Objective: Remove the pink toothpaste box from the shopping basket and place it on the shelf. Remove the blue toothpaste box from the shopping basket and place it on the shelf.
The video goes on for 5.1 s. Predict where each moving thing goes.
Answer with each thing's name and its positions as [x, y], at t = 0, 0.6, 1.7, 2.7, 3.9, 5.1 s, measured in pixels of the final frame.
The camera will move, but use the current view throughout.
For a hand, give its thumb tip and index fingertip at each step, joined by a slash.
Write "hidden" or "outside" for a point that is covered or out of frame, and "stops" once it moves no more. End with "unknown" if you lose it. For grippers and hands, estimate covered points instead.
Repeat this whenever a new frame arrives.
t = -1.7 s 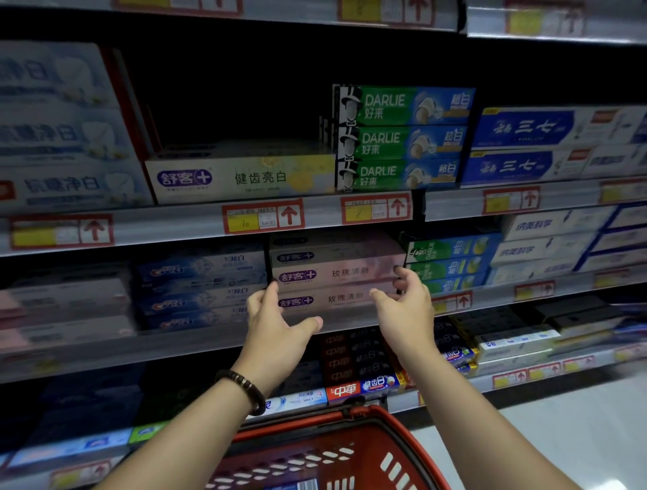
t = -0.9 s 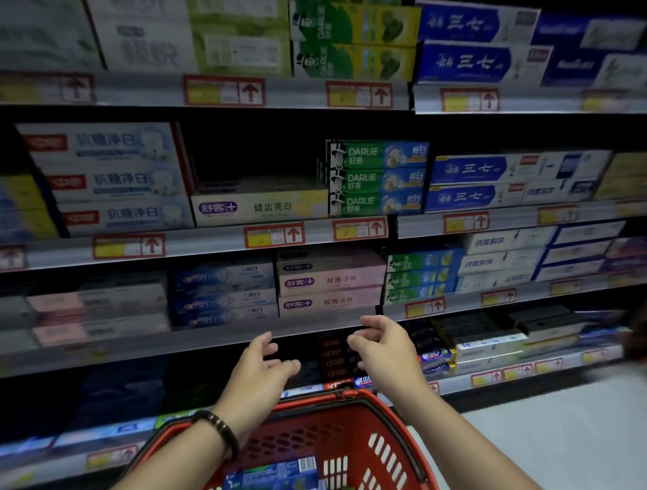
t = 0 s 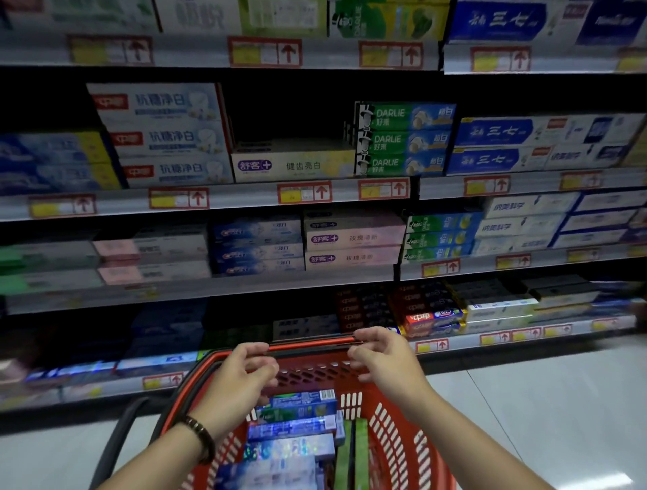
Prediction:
blue Crest toothpaste box: [266, 470] [266, 470] [275, 472] [275, 468] [300, 382] [303, 321]
left hand: [270, 363]/[269, 349] [254, 406]/[250, 393] [244, 480]/[254, 457] [252, 478]/[250, 459] [262, 404]/[269, 372] [253, 340]/[248, 308]
right hand: [352, 350]/[354, 336] [346, 382]/[347, 373] [335, 387]/[331, 388] [342, 381]/[337, 380] [344, 379]/[346, 371] [364, 322]/[362, 323]

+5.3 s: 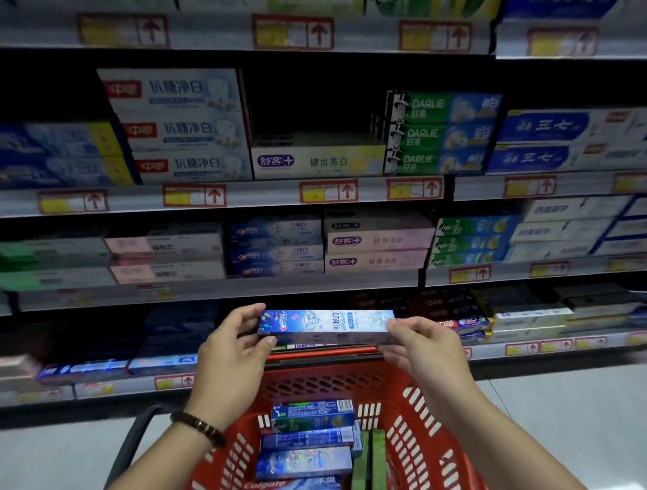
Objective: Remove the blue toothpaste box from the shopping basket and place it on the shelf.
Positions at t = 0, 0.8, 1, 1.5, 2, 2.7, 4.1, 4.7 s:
blue Crest toothpaste box: [326, 323] [322, 303] [321, 304] [312, 301] [297, 296] [289, 284] [274, 241] [272, 237]
left hand: [272, 341]/[268, 308] [271, 317]/[261, 302] [263, 313]/[257, 302] [255, 307]/[249, 298] [237, 298]/[234, 289] [222, 284]/[224, 276] [230, 246]/[220, 240] [239, 253]/[219, 237]
right hand: [390, 321]/[387, 328] [390, 300]/[384, 300] [389, 295]/[381, 301] [381, 295]/[372, 297] [369, 287]/[362, 291] [358, 282]/[353, 279] [323, 239]/[330, 231] [315, 249]/[324, 236]

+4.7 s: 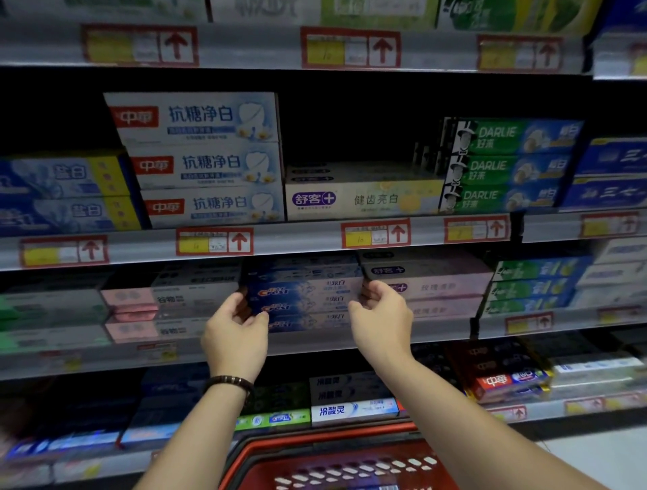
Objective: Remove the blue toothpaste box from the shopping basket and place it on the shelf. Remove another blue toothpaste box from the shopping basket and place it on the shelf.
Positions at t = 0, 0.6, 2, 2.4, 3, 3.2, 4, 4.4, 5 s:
left hand: [264, 308]/[239, 287] [271, 311]/[240, 285] [277, 326]/[258, 304] [307, 361]/[297, 339] [320, 460]/[313, 437] [321, 461]/[316, 439] outside outside outside
right hand: [356, 302]/[364, 285] [348, 305]/[365, 276] [383, 326]/[382, 308] [395, 356]/[395, 344] [427, 440]/[424, 426] [433, 447]/[428, 432] outside outside outside

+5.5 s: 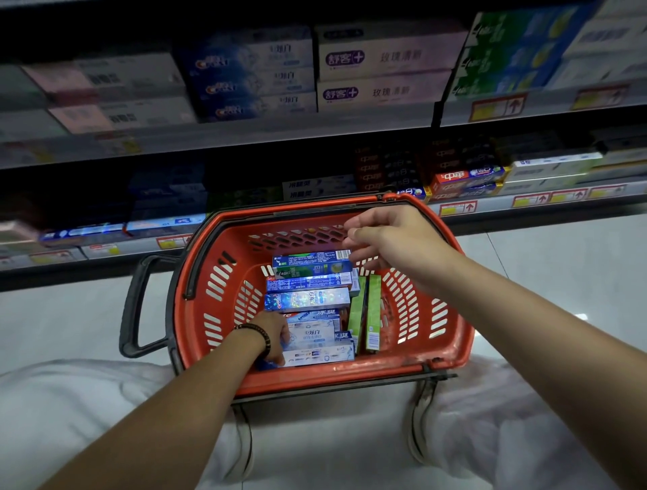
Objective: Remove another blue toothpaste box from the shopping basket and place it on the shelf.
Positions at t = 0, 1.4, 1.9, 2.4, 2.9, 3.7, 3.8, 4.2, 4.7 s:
blue Crest toothpaste box: [311, 355] [308, 303] [301, 258] [299, 242] [304, 214] [298, 178] [297, 175] [291, 159] [274, 129]
left hand: [283, 363]/[286, 342] [273, 303]/[284, 293] [257, 260]/[272, 250] [250, 251]/[270, 242] [250, 229]/[264, 212] [232, 205]/[241, 169] [231, 200]/[240, 166] [223, 178]/[219, 157] [211, 153]/[208, 139]
right hand: [353, 231]/[347, 228] [357, 225]/[352, 226] [355, 259]/[356, 229] [359, 250]/[357, 226] [374, 228]/[367, 206] [372, 190]/[375, 175] [370, 185]/[377, 170] [367, 165]/[378, 162] [368, 141]/[367, 139]

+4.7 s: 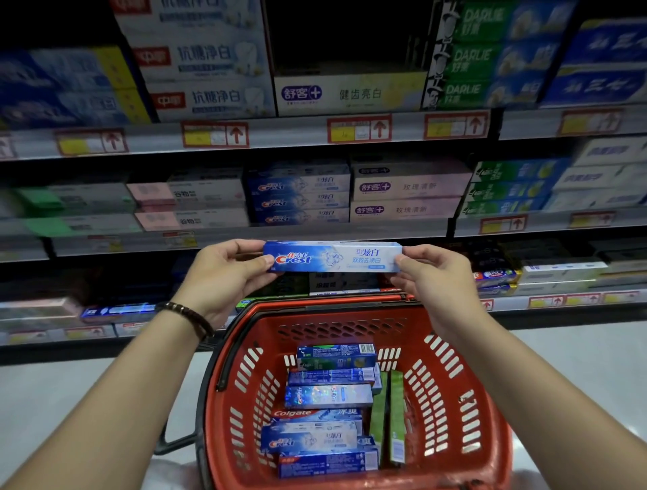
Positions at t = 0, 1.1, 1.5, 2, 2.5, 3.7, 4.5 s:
blue Crest toothpaste box: [333, 257] [312, 189] [304, 168] [298, 157] stops
left hand: [269, 262]/[267, 250] [276, 211]/[251, 178] [273, 189]/[244, 158] [268, 175]/[243, 167] [272, 177]/[249, 176] [273, 178]/[250, 181] [257, 184]/[232, 165]
right hand: [399, 257]/[398, 256] [361, 199]/[372, 179] [341, 182]/[356, 157] [335, 178]/[353, 162] [337, 179]/[353, 173] [329, 176]/[355, 163] [357, 182]/[361, 162]

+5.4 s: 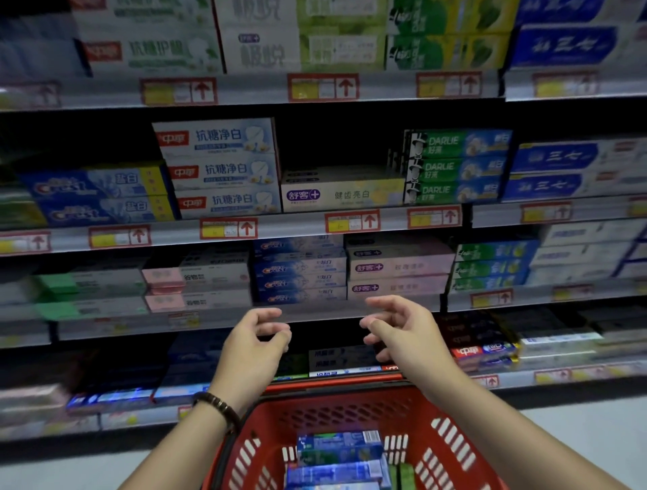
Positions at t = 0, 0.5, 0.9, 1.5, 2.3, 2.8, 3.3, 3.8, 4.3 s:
blue Crest toothpaste box: hidden outside outside outside outside outside outside outside [340, 434]
left hand: [283, 329]/[282, 315] [300, 376]/[299, 362] [301, 411]/[303, 398] [312, 487]/[310, 478] outside outside outside outside/[301, 475] [298, 445]/[306, 422]
right hand: [370, 318]/[366, 303] [380, 373]/[375, 357] [381, 408]/[375, 396] [398, 427]/[390, 416] [396, 421]/[389, 408] [398, 421]/[391, 408] [395, 426]/[391, 414] [394, 427]/[391, 422] [393, 428]/[399, 414]

